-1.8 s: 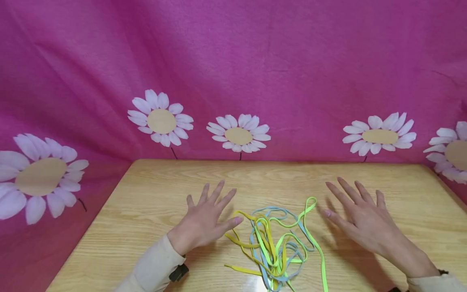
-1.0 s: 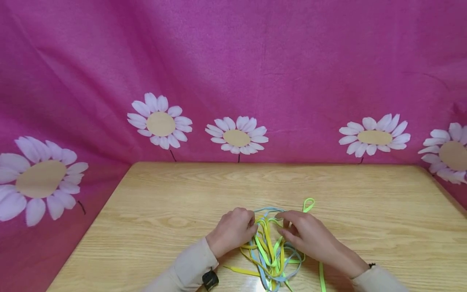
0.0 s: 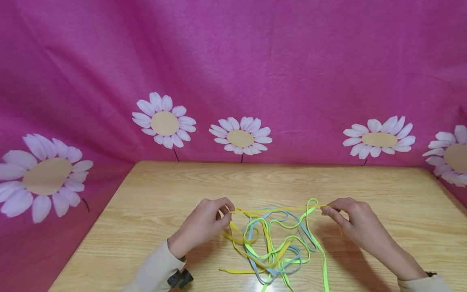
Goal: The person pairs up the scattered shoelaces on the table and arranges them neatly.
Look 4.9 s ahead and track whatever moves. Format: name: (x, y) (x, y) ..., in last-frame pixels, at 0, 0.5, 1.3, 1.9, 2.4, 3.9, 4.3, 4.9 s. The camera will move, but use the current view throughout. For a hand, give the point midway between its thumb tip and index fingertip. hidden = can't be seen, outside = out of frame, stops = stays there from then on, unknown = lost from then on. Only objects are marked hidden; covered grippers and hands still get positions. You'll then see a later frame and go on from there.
yellow shoelace: (277, 209) (288, 200) (285, 202) (279, 193) (277, 190) (275, 186) stops
left hand: (234, 211) (218, 205) (192, 197) (187, 185) (185, 179) (181, 182) (207, 205) (228, 216)
right hand: (322, 209) (363, 195) (383, 197) (377, 192) stops

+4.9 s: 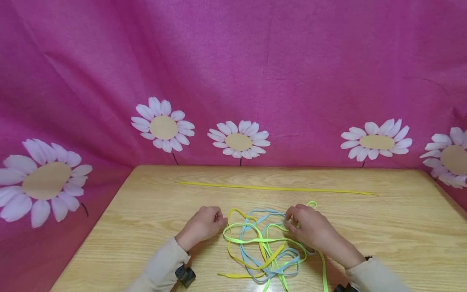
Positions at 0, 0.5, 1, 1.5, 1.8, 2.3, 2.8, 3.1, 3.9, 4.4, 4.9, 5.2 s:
yellow shoelace: (236, 259) (237, 259) (237, 241) (247, 239) (252, 240) (256, 223) (264, 209) (264, 218) (258, 215) (263, 203) (267, 203) (267, 217)
left hand: (227, 219) (229, 225) (232, 231) (246, 237) (248, 238) (234, 231) (215, 216) (210, 217) (189, 203) (180, 199) (174, 197) (175, 198)
right hand: (285, 221) (263, 224) (260, 223) (251, 228) (259, 232) (284, 216) (324, 202) (325, 207) (351, 214) (356, 198) (364, 190) (368, 193)

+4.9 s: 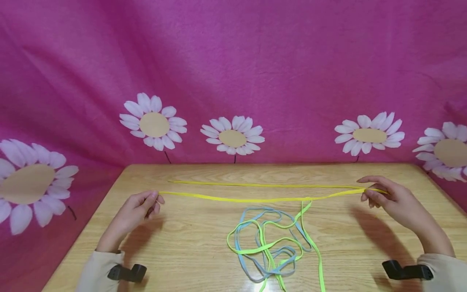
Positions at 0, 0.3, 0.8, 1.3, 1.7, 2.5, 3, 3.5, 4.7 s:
yellow shoelace: (263, 200) (263, 215) (268, 206) (270, 199) (272, 196) (270, 190) stops
left hand: (167, 197) (168, 198) (172, 193) (172, 187) (173, 186) (172, 187) (173, 185) (174, 185) (229, 215)
right hand: (359, 186) (362, 188) (363, 186) (373, 185) (376, 194) (366, 192) (365, 191) (366, 190) (332, 213)

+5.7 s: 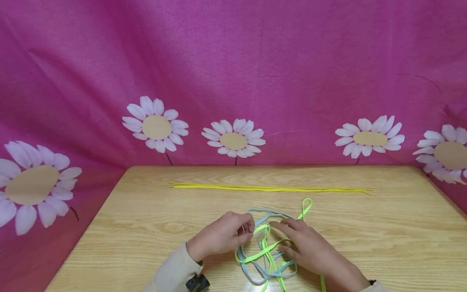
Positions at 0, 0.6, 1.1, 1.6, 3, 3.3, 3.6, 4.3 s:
neon green shoelace: (260, 254) (265, 250) (268, 252) (264, 222) (279, 197) (283, 200) (283, 194) (273, 201)
left hand: (253, 230) (258, 235) (270, 244) (240, 217) (211, 201) (207, 199) (199, 196) (178, 199)
right hand: (275, 231) (270, 244) (269, 240) (294, 229) (365, 185) (374, 188) (378, 185) (368, 198)

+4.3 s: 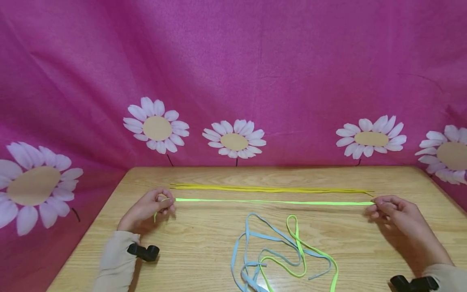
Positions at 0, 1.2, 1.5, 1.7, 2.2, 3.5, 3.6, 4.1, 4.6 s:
left hand: (179, 200) (174, 195) (173, 194) (172, 192) (172, 191) (172, 191) (178, 190) (236, 212) (269, 260)
right hand: (370, 199) (376, 198) (376, 197) (378, 196) (379, 196) (379, 198) (379, 201) (351, 240) (329, 263)

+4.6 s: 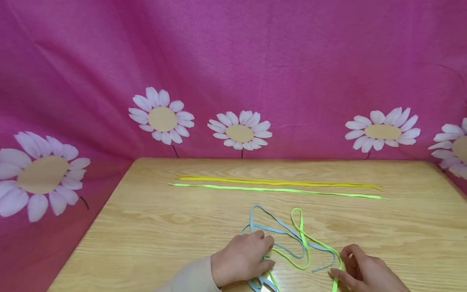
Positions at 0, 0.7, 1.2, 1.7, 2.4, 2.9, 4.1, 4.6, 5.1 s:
neon green shoelace: (301, 231) (301, 232) (302, 233) (303, 232) (303, 231) (303, 233) (279, 220) (281, 203) (279, 200)
left hand: (273, 253) (266, 259) (260, 280) (255, 256) (257, 256) (243, 224) (173, 186) (170, 188) (172, 190)
right hand: (333, 258) (337, 264) (344, 262) (346, 252) (345, 253) (347, 245) (392, 234) (395, 208) (382, 199)

